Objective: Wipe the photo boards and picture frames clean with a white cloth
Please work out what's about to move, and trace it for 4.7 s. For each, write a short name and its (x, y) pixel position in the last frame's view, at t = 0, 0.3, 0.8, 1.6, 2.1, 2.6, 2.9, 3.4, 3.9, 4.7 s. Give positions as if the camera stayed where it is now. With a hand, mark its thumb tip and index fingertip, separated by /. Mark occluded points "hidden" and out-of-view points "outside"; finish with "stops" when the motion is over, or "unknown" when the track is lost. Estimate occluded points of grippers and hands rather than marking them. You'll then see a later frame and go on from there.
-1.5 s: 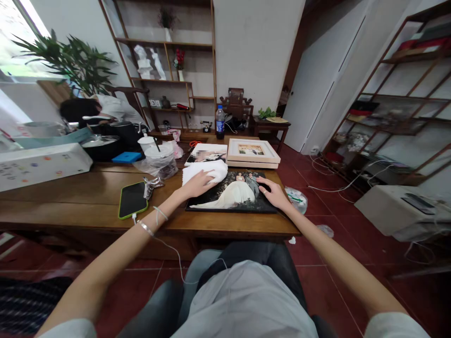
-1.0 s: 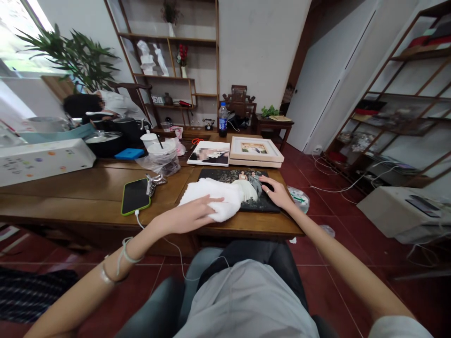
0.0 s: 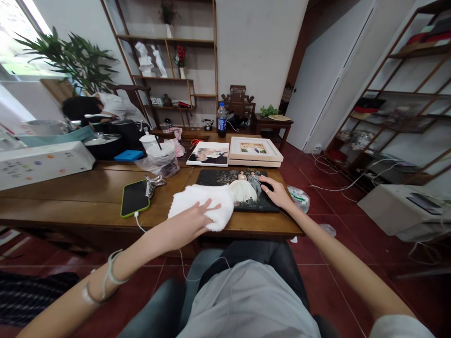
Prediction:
white cloth: (202, 206) (206, 192) (209, 175) (213, 175) (216, 185) (218, 192) (218, 171) (220, 194) (222, 196) (227, 194)
left hand: (209, 224)/(211, 230) (214, 207)/(214, 212) (218, 188)/(220, 190) (226, 187)/(226, 189) (228, 200)/(230, 203) (228, 209)/(230, 211) (233, 184)/(231, 182) (229, 213)/(231, 216) (232, 215)/(234, 216) (238, 214)/(240, 213)

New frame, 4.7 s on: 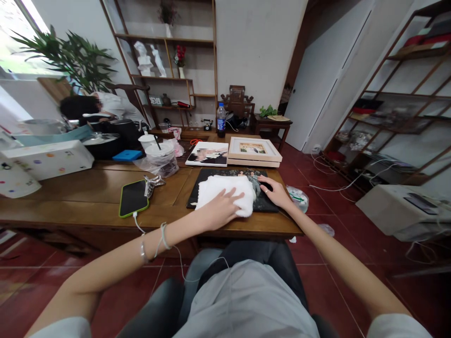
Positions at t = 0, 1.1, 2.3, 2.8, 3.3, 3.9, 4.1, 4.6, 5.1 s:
white cloth: (225, 194) (232, 186) (239, 193) (238, 199) (237, 178) (243, 210) (229, 188) (250, 171) (212, 172)
left hand: (237, 214)/(239, 213) (244, 203)/(246, 201) (253, 211)/(253, 209) (250, 216)/(253, 214) (254, 189)/(255, 187) (255, 233)/(257, 230) (243, 203)/(245, 202) (269, 174)/(262, 180) (227, 178)/(224, 180)

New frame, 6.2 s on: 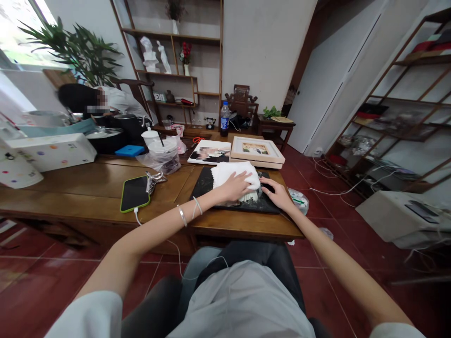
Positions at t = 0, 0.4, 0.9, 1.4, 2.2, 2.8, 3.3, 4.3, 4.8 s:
white cloth: (235, 177) (239, 207) (227, 175) (230, 202) (224, 172) (223, 218) (219, 174) (213, 196) (210, 170)
left hand: (252, 191)/(252, 189) (252, 231)/(251, 228) (243, 189)/(243, 188) (241, 225)/(243, 222) (237, 185)/(236, 184) (230, 244)/(229, 243) (226, 190)/(226, 192) (217, 215)/(220, 217) (221, 182)/(222, 183)

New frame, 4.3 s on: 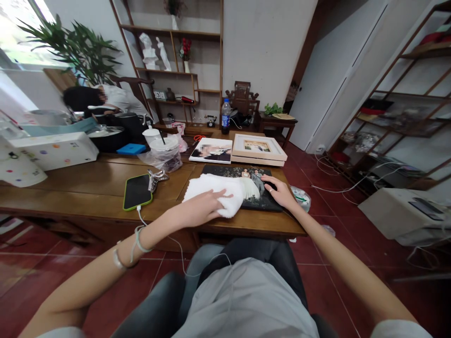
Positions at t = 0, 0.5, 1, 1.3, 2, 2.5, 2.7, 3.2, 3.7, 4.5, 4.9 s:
white cloth: (215, 194) (212, 168) (200, 202) (205, 184) (211, 195) (214, 175) (210, 165) (219, 204) (224, 172) (229, 203) (232, 172)
left hand: (220, 212)/(223, 215) (223, 180)/(224, 181) (209, 220)/(208, 225) (212, 197)/(213, 200) (219, 214)/(225, 216) (225, 188)/(223, 191) (224, 174)/(222, 176) (227, 225)/(229, 226) (239, 182)/(236, 184) (239, 222)/(240, 223) (246, 183)/(245, 183)

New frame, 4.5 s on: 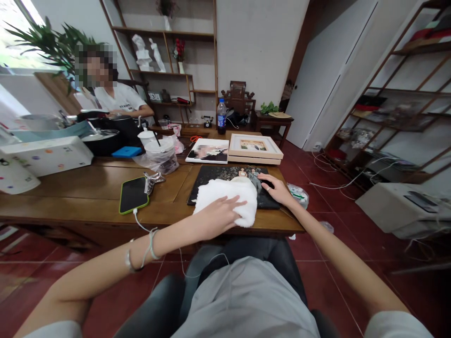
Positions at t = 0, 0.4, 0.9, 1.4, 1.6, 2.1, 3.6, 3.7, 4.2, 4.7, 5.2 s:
white cloth: (226, 203) (229, 171) (234, 202) (235, 181) (237, 174) (247, 216) (238, 205) (237, 197) (230, 174) (231, 201) (219, 170)
left hand: (236, 222)/(238, 222) (243, 183)/(242, 182) (242, 222)/(246, 222) (248, 194)/(248, 194) (253, 186)/(252, 183) (256, 238)/(260, 237) (250, 225)/(252, 224) (250, 215)/(250, 215) (244, 185)/(245, 185) (241, 221)/(245, 221) (231, 181)/(232, 182)

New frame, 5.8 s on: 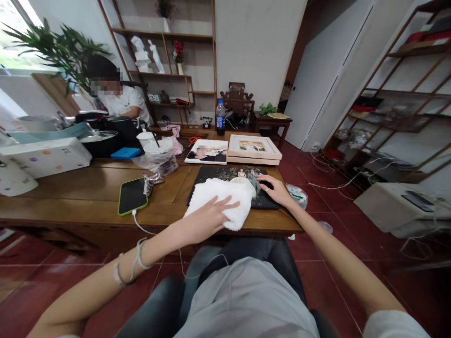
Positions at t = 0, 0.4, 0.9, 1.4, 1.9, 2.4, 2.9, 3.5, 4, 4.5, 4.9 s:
white cloth: (219, 204) (210, 169) (203, 194) (198, 182) (233, 179) (201, 202) (177, 190) (172, 191) stops
black wedding photo board with white back: (233, 188) (233, 188) (233, 188) (233, 188) (233, 188) (233, 188) (233, 188) (233, 188) (234, 186) (246, 145) (275, 160)
left hand: (222, 223)/(230, 226) (222, 181)/(221, 183) (212, 211)/(215, 215) (208, 195)/(208, 197) (246, 192)/(250, 190) (215, 215)/(216, 217) (199, 193)/(198, 197) (185, 185)/(186, 186) (184, 185)/(185, 186) (186, 185)/(185, 187) (186, 186)/(187, 189)
right hand: (261, 185)/(256, 181) (261, 185)/(256, 181) (261, 185)/(256, 181) (260, 185)/(256, 181) (263, 181)/(257, 176) (263, 181)/(260, 175) (258, 183)/(254, 176) (205, 205)/(200, 187) (214, 202)/(205, 186) (259, 150)/(256, 133) (315, 156)/(316, 148)

